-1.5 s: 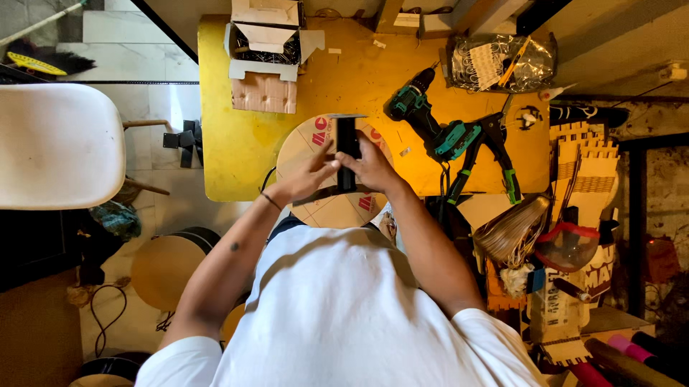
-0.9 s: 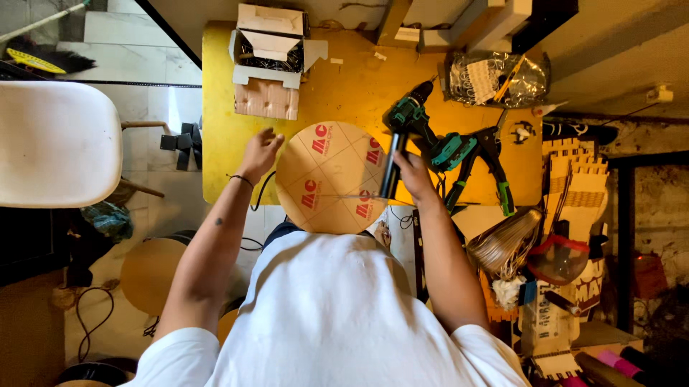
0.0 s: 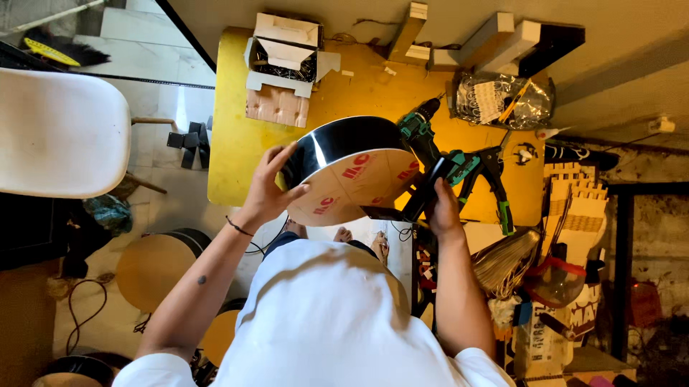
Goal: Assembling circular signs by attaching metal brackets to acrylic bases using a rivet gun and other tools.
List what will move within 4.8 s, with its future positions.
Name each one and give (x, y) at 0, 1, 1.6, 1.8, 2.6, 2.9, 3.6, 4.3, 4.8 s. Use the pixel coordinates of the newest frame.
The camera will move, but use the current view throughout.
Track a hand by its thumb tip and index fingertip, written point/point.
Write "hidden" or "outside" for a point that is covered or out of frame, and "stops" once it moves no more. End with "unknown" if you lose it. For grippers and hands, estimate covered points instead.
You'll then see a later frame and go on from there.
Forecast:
round acrylic sign base with black rim: (349, 172) (338, 160) (338, 156) (330, 157) (336, 159) (335, 159) (332, 158) (338, 161) (340, 162)
black metal bracket: (425, 190) (479, 151) (398, 127) (371, 133) (360, 133) (366, 134) (362, 133) (355, 135) (357, 137)
left hand: (308, 186)/(295, 141) (330, 195)/(318, 126) (323, 186)/(289, 118) (320, 185)/(291, 124) (327, 186)/(323, 139) (335, 185)/(325, 138) (335, 185)/(324, 140) (335, 182)/(331, 150) (336, 180)/(330, 148)
right hand: (440, 178)/(429, 176) (504, 149)/(506, 129) (388, 139)/(388, 112) (357, 150)/(355, 129) (367, 163)/(367, 140) (373, 167)/(366, 134) (367, 169)/(367, 136) (366, 164)/(367, 149) (378, 156)/(370, 143)

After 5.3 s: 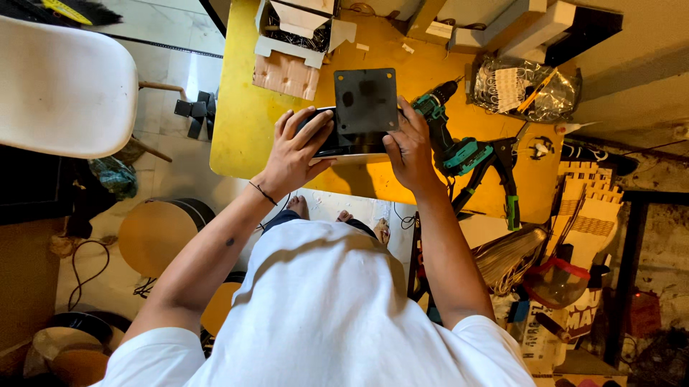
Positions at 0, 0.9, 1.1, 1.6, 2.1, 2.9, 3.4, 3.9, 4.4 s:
round acrylic sign base with black rim: (344, 140) (340, 132) (335, 130) (365, 139) stops
black metal bracket: (365, 112) (376, 111) (386, 113) (426, 124) (423, 123) stops
left hand: (338, 156)/(337, 123) (330, 155)/(335, 116) (323, 156)/(337, 117) (360, 162)/(376, 127) (357, 160)/(375, 126) (359, 161)/(380, 128) (360, 161)/(381, 129) (358, 163)/(378, 129) (355, 164)/(373, 130)
right hand: (388, 135)/(377, 121) (345, 142)/(364, 120) (354, 143)/(363, 114) (392, 142)/(401, 111) (392, 148)/(395, 114) (395, 147)/(401, 111) (391, 150)/(400, 113) (387, 150)/(394, 114) (485, 163)/(505, 150)

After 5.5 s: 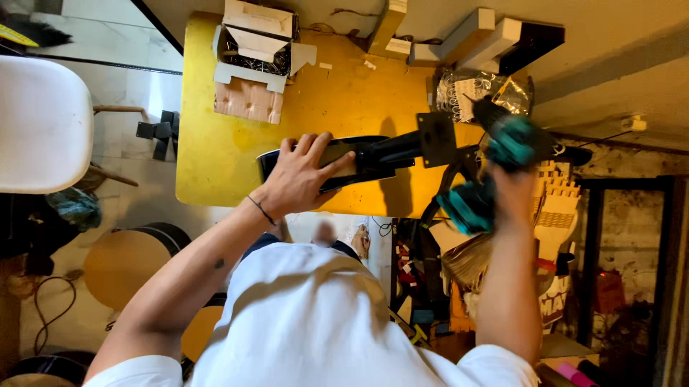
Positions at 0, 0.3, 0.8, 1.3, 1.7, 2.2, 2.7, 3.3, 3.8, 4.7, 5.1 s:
round acrylic sign base with black rim: (327, 163) (332, 163) (326, 161) (310, 162) (310, 158) stops
black metal bracket: (401, 147) (424, 144) (419, 139) (376, 154) (376, 152) (373, 151) stops
teal cordless drill: (497, 167) (576, 221) (483, 195) (457, 190) (459, 185) (460, 178) (454, 168) (451, 170) (448, 169) stops
left hand: (338, 189)/(354, 154) (358, 189)/(373, 149) (353, 183)/(372, 153) (343, 182)/(363, 154) (343, 181)/(361, 151) (338, 180)/(359, 150) stops
right hand: (480, 160)/(492, 155) (563, 234)/(596, 187) (462, 198)/(463, 198) (428, 180)/(429, 178) (429, 176)/(428, 174) (426, 169)/(426, 169) (425, 165)/(426, 164) (420, 164)/(422, 168) (420, 165)/(419, 165) (418, 168)/(416, 172) (418, 168)/(417, 173)

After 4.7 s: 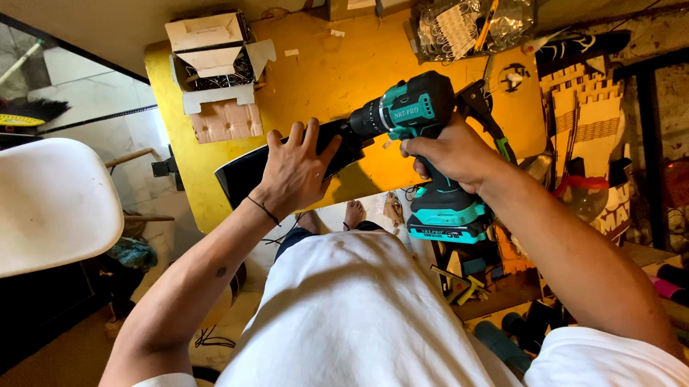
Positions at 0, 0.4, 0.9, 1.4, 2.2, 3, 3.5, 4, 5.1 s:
round acrylic sign base with black rim: (287, 164) (289, 163) (289, 164) (291, 164) (292, 163) (292, 167) (284, 165) (269, 166) (247, 181)
black metal bracket: (352, 138) (354, 136) (353, 137) (355, 136) (354, 135) (352, 140) (381, 119) (346, 124) (340, 144)
teal cordless drill: (428, 151) (431, 149) (430, 148) (432, 146) (434, 146) (425, 149) (536, 142) (420, 108) (406, 119)
left hand: (328, 175)/(337, 139) (328, 172)/(338, 138) (329, 173)/(338, 139) (331, 173)/(340, 138) (330, 173)/(339, 138) (330, 175)/(340, 139) (324, 177)/(330, 135) (291, 189)/(299, 152) (284, 206)/(284, 163)
right hand: (406, 142)/(406, 147) (407, 142)/(407, 147) (409, 142)/(406, 144) (409, 139)/(407, 144) (409, 141)/(409, 145) (396, 145)/(401, 149) (525, 146)/(522, 99) (418, 133)/(434, 93) (273, 70)/(266, 65)

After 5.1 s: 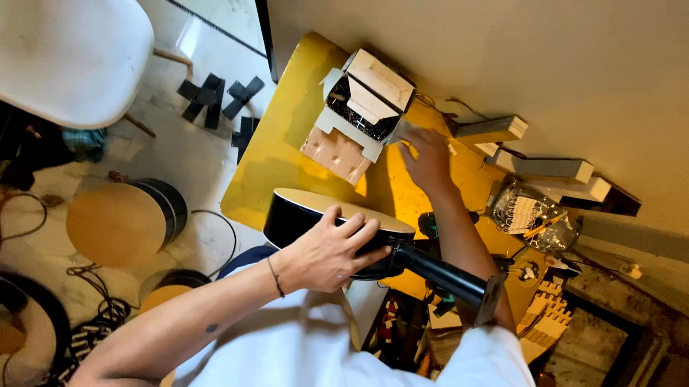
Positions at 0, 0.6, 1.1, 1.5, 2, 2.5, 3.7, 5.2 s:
round acrylic sign base with black rim: (336, 231) (330, 225) (328, 226) (330, 225) (344, 235) (370, 245) (387, 252) (390, 249)
black metal bracket: (446, 276) (435, 274) (433, 274) (436, 274) (445, 271) (471, 260) (471, 255) (472, 242)
rivet gun with green and black handles: (498, 290) (498, 290) (498, 290) (498, 290) (498, 290) (498, 290) (498, 290) (448, 360)
small silver rivet: hidden hidden hidden hidden (480, 195) (445, 281) hidden hidden
left hand: (349, 274)/(387, 249) (348, 260)/(378, 246) (345, 259)/(377, 246) (345, 260)/(377, 246) (351, 275)/(390, 250) (386, 273)/(422, 250) (398, 278)/(429, 248) (397, 266)/(424, 241)
right hand: (401, 144)/(400, 136) (368, 124)/(369, 126) (377, 122)/(378, 127) (380, 121)/(383, 123) (491, 193)/(494, 201) (452, 286)/(451, 285) (474, 290)/(479, 283) (451, 386)/(458, 341)

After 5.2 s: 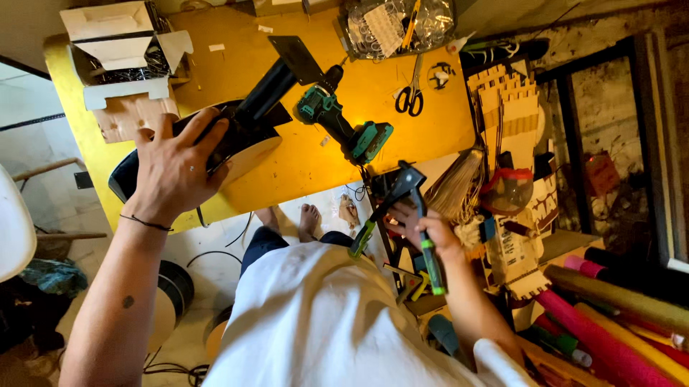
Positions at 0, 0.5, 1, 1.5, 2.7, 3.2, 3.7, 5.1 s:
round acrylic sign base with black rim: (194, 156) (188, 161) (183, 166) (185, 165) (179, 168) (180, 169) (189, 166) (191, 165)
black metal bracket: (269, 89) (276, 96) (284, 90) (287, 89) (277, 96) (281, 90) (292, 90) (290, 96)
rivet gun with green and black handles: (403, 210) (311, 181) (283, 154) (295, 151) (288, 149) (288, 155) (297, 146) (293, 149)
left hand: (223, 166)/(223, 125) (227, 175)/(229, 130) (224, 173)/(226, 131) (225, 173)/(227, 132) (224, 177)/(226, 133) (227, 175)/(229, 132) (233, 173)/(236, 130) (230, 171)/(234, 130)
right hand: (412, 227)/(403, 188) (326, 207)/(297, 167) (310, 175)/(277, 134) (314, 165)/(286, 131) (322, 153)/(287, 141) (280, 168)/(288, 163) (305, 151)/(307, 144) (294, 154)/(292, 148)

